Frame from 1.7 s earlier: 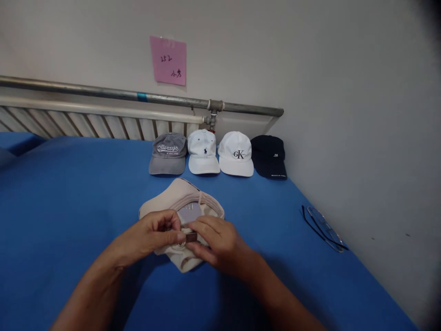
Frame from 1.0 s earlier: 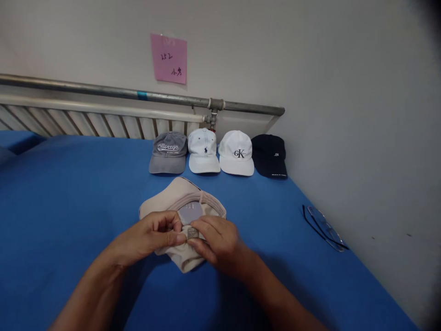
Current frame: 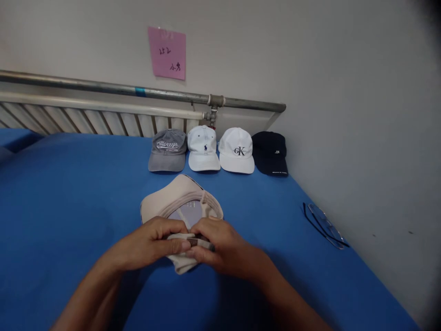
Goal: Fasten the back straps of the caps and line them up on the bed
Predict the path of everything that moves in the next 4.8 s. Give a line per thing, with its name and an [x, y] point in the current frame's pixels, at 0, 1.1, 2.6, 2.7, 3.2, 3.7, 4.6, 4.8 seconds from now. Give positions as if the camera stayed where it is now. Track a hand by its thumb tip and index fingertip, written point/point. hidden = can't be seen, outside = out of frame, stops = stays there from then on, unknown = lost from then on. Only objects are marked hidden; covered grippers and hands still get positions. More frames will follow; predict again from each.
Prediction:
beige baseball cap: [183, 219] [185, 223] [185, 230] [185, 230] [185, 234] [186, 235] [185, 231] [184, 231]
left hand: [192, 244]/[182, 253] [190, 246]/[185, 253] [190, 236]/[179, 249] [189, 232]/[175, 246] [183, 246]/[178, 251] [166, 249]/[175, 247] [181, 248]/[175, 252] [180, 254]/[171, 253]
right hand: [189, 251]/[192, 244] [201, 236]/[197, 235] [215, 230]/[216, 226] [214, 229]/[217, 225] [217, 225]/[218, 221] [222, 216]/[223, 215] [184, 253]/[183, 244] [185, 257]/[191, 253]

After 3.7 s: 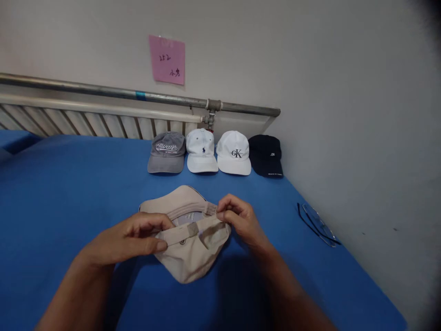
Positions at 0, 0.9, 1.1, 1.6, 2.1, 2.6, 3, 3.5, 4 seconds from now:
beige baseball cap: [185, 232] [184, 228] [184, 228] [179, 230] stops
left hand: [167, 245]/[175, 243] [181, 244]/[175, 249] [180, 250]/[172, 250] [185, 251]/[185, 242] [190, 239]/[186, 222] [190, 236]/[184, 221] [192, 234]/[186, 221] [193, 224]/[184, 218] [194, 227]/[188, 222]
right hand: [220, 214]/[220, 213] [184, 248]/[183, 240] [185, 252]/[191, 248] [195, 242]/[203, 243] [194, 241]/[198, 242] [193, 240]/[202, 243] [200, 234]/[203, 239] [198, 235]/[201, 242] [193, 235]/[199, 235]

